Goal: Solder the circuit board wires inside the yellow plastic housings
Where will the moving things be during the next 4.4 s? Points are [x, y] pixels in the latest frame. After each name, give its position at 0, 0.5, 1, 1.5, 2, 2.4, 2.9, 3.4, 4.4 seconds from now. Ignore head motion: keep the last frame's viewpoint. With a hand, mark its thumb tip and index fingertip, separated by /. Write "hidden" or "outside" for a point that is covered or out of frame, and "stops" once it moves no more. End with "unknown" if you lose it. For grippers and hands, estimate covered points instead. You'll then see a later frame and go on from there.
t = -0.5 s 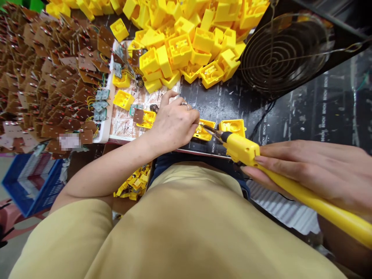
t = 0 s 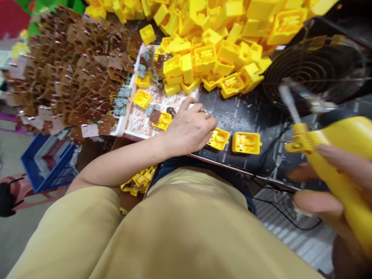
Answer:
yellow soldering gun: [256, 144] [254, 125] [278, 115] [255, 96] [277, 104] [291, 125] hidden hidden [273, 164]
yellow plastic housing: [218, 139] [203, 133] [199, 130] [202, 132] stops
yellow plastic housing: [246, 143] [223, 140] [221, 137] stops
small wired circuit board assembly: hidden hidden [153, 63] [205, 133] [204, 131] hidden hidden hidden hidden
left hand: [210, 129]/[206, 128] [207, 139]/[211, 110] [145, 46]/[150, 42] [194, 133]/[199, 100] [215, 113]/[215, 118] [206, 128]/[206, 131] [208, 128]/[207, 130] stops

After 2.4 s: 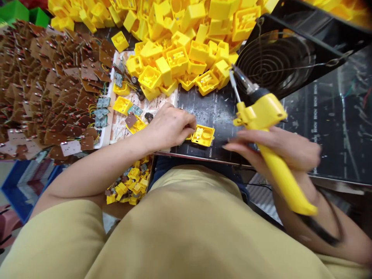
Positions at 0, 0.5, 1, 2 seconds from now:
yellow soldering gun: [260, 116] hidden hidden [253, 154]

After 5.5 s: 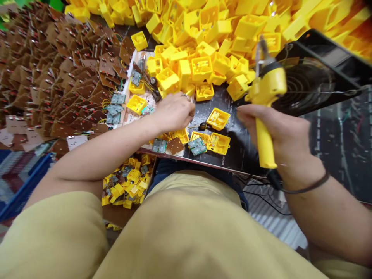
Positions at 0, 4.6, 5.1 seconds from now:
left hand: [189, 117]/[188, 119] [206, 124]/[205, 125] [206, 125]/[206, 126]

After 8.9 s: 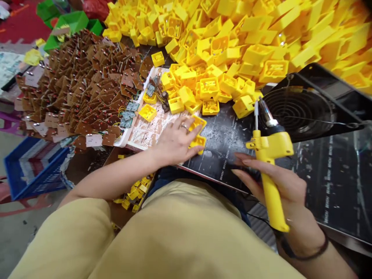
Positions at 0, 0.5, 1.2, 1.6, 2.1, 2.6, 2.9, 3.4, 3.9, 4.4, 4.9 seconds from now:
yellow soldering gun: hidden [243, 136] [225, 133] [276, 147] [256, 147] [265, 150] [252, 147] [255, 146] [247, 141] [258, 138] [196, 130]
yellow plastic housing: [198, 144] [194, 177] [190, 177] [199, 187] [201, 154] [213, 162] [210, 159] stops
yellow plastic housing: [198, 124] [201, 146] [205, 151] [234, 163] [231, 168] [233, 172] [231, 167] [234, 166] [228, 166] [228, 165] hidden
yellow plastic housing: [148, 112] [148, 112] [148, 112] [148, 112] [148, 112] [148, 112] [149, 113] [179, 149] [191, 152] stops
brown wired circuit board: hidden hidden hidden hidden hidden hidden hidden hidden hidden [147, 66] [154, 145]
left hand: [203, 146]/[198, 124] [194, 154]/[203, 143] [189, 184]/[194, 175] [196, 192]/[207, 175] [201, 167]/[204, 138] [204, 164]/[209, 144] [154, 123]/[150, 116] [174, 153]/[189, 144] [164, 99]/[170, 90] [141, 64]/[144, 60] [148, 146]/[151, 140]

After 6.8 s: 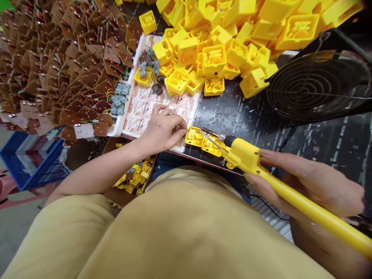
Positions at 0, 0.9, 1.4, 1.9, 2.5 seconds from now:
yellow soldering gun: [244, 157] [246, 157] [231, 157] [279, 135] [215, 117]
left hand: [184, 129]/[183, 132] [185, 130]/[183, 132] [184, 130]/[184, 132] [184, 130]/[182, 132] [178, 134]/[180, 136]
right hand: [249, 171]/[259, 154] [254, 176]/[252, 174] [239, 176]/[244, 175] [249, 165]/[261, 139] [197, 142]/[198, 135]

